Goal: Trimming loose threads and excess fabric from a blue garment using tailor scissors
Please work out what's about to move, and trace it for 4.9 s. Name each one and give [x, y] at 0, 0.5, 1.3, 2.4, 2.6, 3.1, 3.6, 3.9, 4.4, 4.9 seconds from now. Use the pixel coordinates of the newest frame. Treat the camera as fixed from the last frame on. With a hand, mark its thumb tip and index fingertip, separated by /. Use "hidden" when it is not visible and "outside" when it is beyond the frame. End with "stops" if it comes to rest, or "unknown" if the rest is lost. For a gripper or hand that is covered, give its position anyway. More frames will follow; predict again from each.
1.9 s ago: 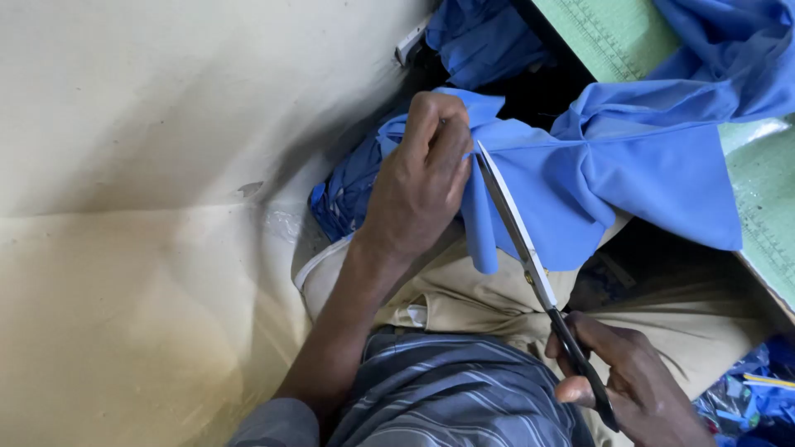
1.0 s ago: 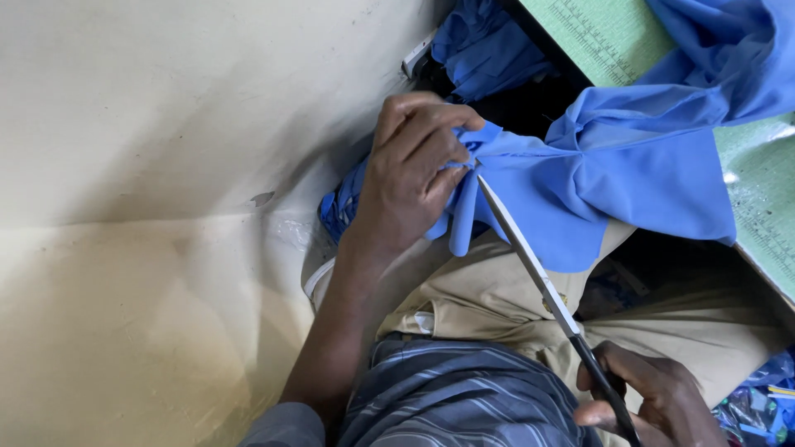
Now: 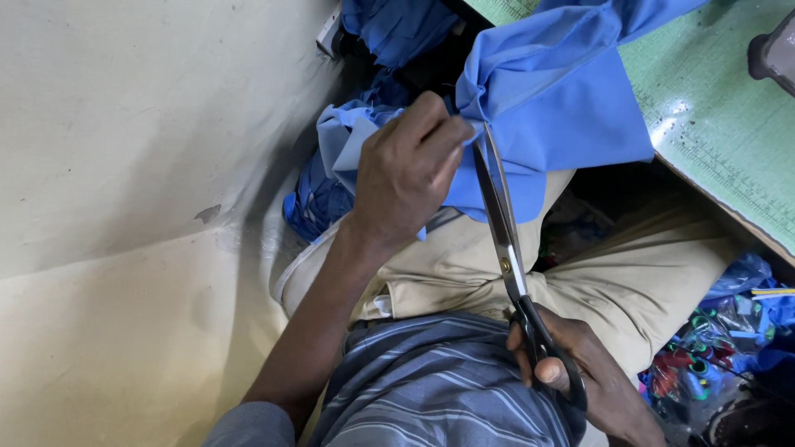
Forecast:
black-handled tailor scissors: [513, 273] [512, 268] [532, 287] [512, 253] [525, 252] [530, 246] [547, 260] [548, 274] [525, 278] [512, 273]
blue garment: [515, 118] [498, 118] [498, 123] [442, 109] [428, 99] [436, 100] [462, 121] [495, 120] [512, 94] [490, 102]
left hand: [456, 125]/[463, 136] [455, 135]/[451, 165] [445, 125]/[438, 124] [375, 132]/[395, 152] [386, 131]/[394, 149] [390, 122]/[393, 159] [409, 149]/[428, 129] [471, 149]/[458, 148] [484, 131]/[487, 118] [457, 135]/[462, 155]
right hand: [545, 362]/[510, 354] [521, 364]/[518, 355] [543, 368]/[550, 381] [530, 341]/[530, 325] [547, 349]/[549, 321] [547, 337]/[580, 318] [557, 342]/[561, 342] [560, 362]/[549, 356] [550, 376]/[515, 362] [536, 374]/[511, 356]

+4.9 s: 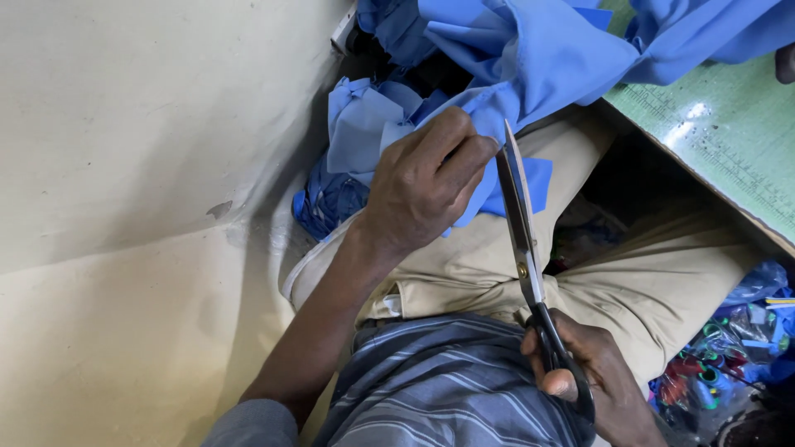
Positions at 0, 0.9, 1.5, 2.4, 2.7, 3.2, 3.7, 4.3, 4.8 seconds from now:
black-handled tailor scissors: [529, 273] [544, 292] [594, 287] [514, 256] [529, 254] [543, 269] [561, 273] [535, 270] [531, 275]
blue garment: [515, 99] [532, 86] [528, 158] [492, 114] [491, 110] [491, 116] [530, 126] [525, 114] [510, 115]
left hand: [480, 133]/[485, 152] [506, 131]/[518, 115] [477, 174]/[468, 153] [400, 114]/[408, 145] [394, 114]/[411, 146] [419, 135]/[407, 129] [469, 131]/[487, 126] [514, 129]/[509, 140] [512, 135]/[506, 140]
right hand: [554, 376]/[526, 357] [563, 388]/[535, 376] [606, 386]/[563, 369] [528, 351]/[531, 334] [532, 348]/[552, 330] [554, 356]/[567, 357] [571, 360]/[551, 358] [564, 369]/[519, 353] [546, 369]/[521, 363]

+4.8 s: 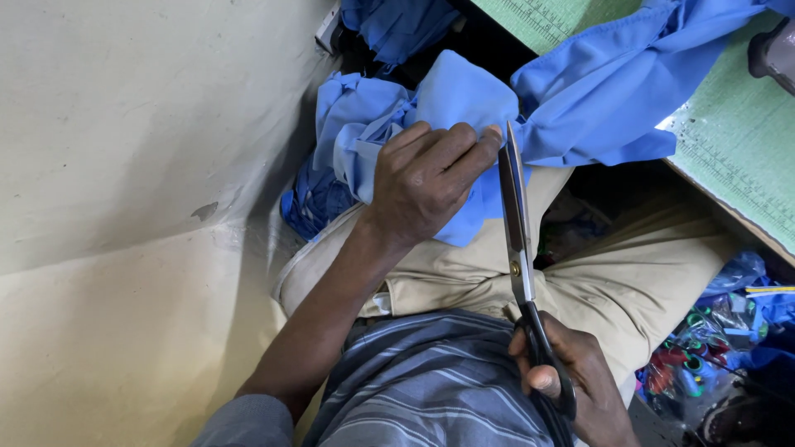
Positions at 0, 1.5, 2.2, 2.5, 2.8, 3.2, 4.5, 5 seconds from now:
black-handled tailor scissors: [520, 271] [538, 280] [470, 242] [481, 242] [498, 235] [509, 240] [520, 263] [517, 262]
blue garment: [497, 112] [488, 162] [475, 101] [469, 94] [468, 96] [465, 95] [536, 111] [522, 107]
left hand: [499, 132]/[493, 137] [431, 154]/[423, 142] [373, 120]/[379, 129] [369, 116]/[376, 143] [367, 111]/[374, 132] [372, 107]/[368, 125] [478, 117]/[485, 122] [484, 132]/[478, 139]
right hand: [537, 363]/[512, 359] [549, 375]/[522, 365] [491, 341]/[486, 316] [504, 336]/[502, 322] [507, 325]/[526, 307] [527, 323]/[540, 318] [547, 358]/[506, 341] [530, 355]/[514, 344]

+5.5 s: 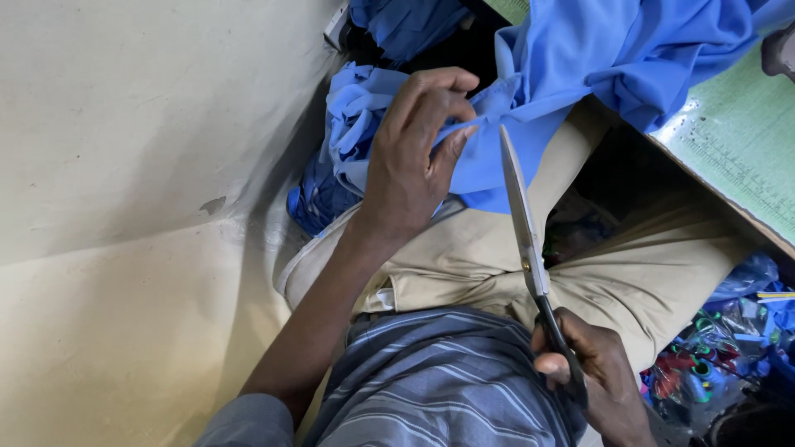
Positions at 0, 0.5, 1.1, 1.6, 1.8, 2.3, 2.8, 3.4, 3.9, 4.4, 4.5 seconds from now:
black-handled tailor scissors: [534, 268] [560, 281] [627, 273] [473, 279] [471, 254] [495, 244] [532, 254] [524, 276] stops
blue garment: [528, 106] [547, 100] [514, 172] [499, 140] [488, 121] [467, 116] [483, 119] [532, 122] [532, 123] [519, 123] [518, 123]
left hand: [470, 118]/[470, 122] [519, 133]/[513, 139] [441, 181]/[433, 159] [375, 144]/[382, 125] [368, 121]/[372, 91] [353, 109]/[356, 137] [390, 130]/[378, 119] [462, 148]/[477, 120] [491, 151]/[482, 144] [483, 150]/[475, 166] [480, 146]/[476, 160]
right hand: [542, 357]/[540, 360] [570, 369]/[540, 360] [628, 362]/[584, 347] [506, 373]/[487, 356] [494, 350]/[484, 335] [517, 344]/[519, 320] [553, 344]/[558, 339] [547, 362]/[521, 360] [551, 369]/[510, 358] [532, 376]/[524, 360] [540, 377]/[522, 364]

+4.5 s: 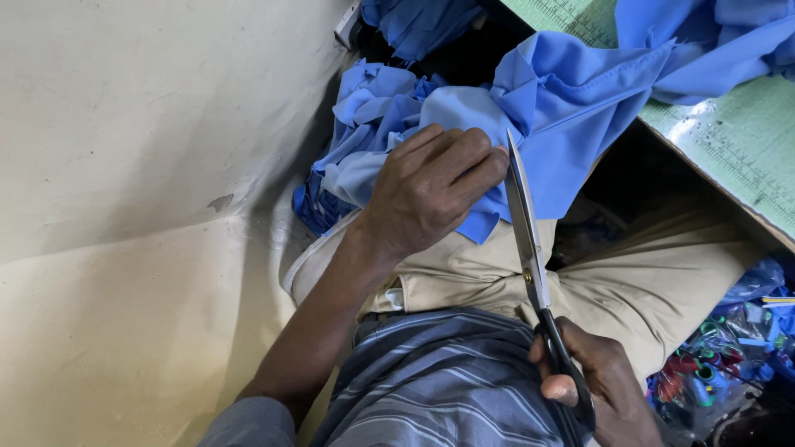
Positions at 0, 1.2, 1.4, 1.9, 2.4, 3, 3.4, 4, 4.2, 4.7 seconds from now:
black-handled tailor scissors: [534, 278] [522, 277] [518, 260] [530, 255] [554, 254] [577, 264] [572, 278] [548, 279] [544, 277] [534, 279]
blue garment: [540, 124] [524, 124] [519, 111] [506, 114] [503, 116] [504, 140] [547, 123] [554, 116] [541, 115] [541, 112]
left hand: [501, 147]/[496, 161] [445, 133]/[448, 133] [435, 126]/[444, 122] [423, 121]/[440, 135] [421, 117]/[437, 141] [453, 139]/[476, 115] [511, 127]/[521, 107] [526, 120]/[528, 141] [531, 129]/[520, 149] [529, 129]/[521, 145]
right hand: [556, 379]/[534, 366] [552, 371]/[521, 352] [548, 360]/[525, 337] [547, 356]/[543, 334] [558, 351]/[569, 331] [588, 352]/[581, 354] [577, 366]/[560, 362] [583, 384]/[522, 355] [568, 380]/[527, 357] [541, 365]/[522, 368]

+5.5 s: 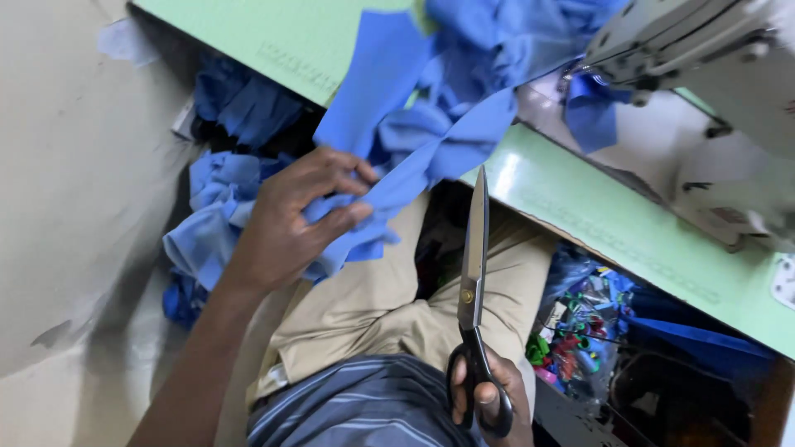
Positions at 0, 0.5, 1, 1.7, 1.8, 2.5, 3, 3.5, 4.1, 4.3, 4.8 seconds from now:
black-handled tailor scissors: [471, 302] [395, 320] [362, 321] [372, 295] [387, 293] [420, 296] [407, 314] [405, 312] [411, 317] [422, 317] [453, 336]
blue garment: [397, 174] [380, 207] [345, 207] [328, 197] [332, 197] [358, 201] [390, 191] [379, 187] [380, 186] [380, 186] [378, 207]
left hand: [370, 205]/[369, 201] [269, 223]/[275, 204] [234, 218]/[232, 211] [236, 201]/[241, 209] [237, 200]/[242, 207] [322, 222]/[307, 227] [357, 205]/[346, 198] [343, 200]/[341, 219] [346, 201]/[338, 194] [340, 189]/[348, 182] [334, 238]/[340, 238]
right hand: [488, 386]/[454, 379] [401, 391]/[404, 396] [389, 413]/[385, 390] [396, 387]/[414, 367] [401, 376]/[423, 360] [437, 370]/[439, 374] [448, 392]/[413, 395] [433, 394]/[415, 392] [428, 389]/[428, 399] [443, 396]/[433, 399] [467, 427]/[446, 411]

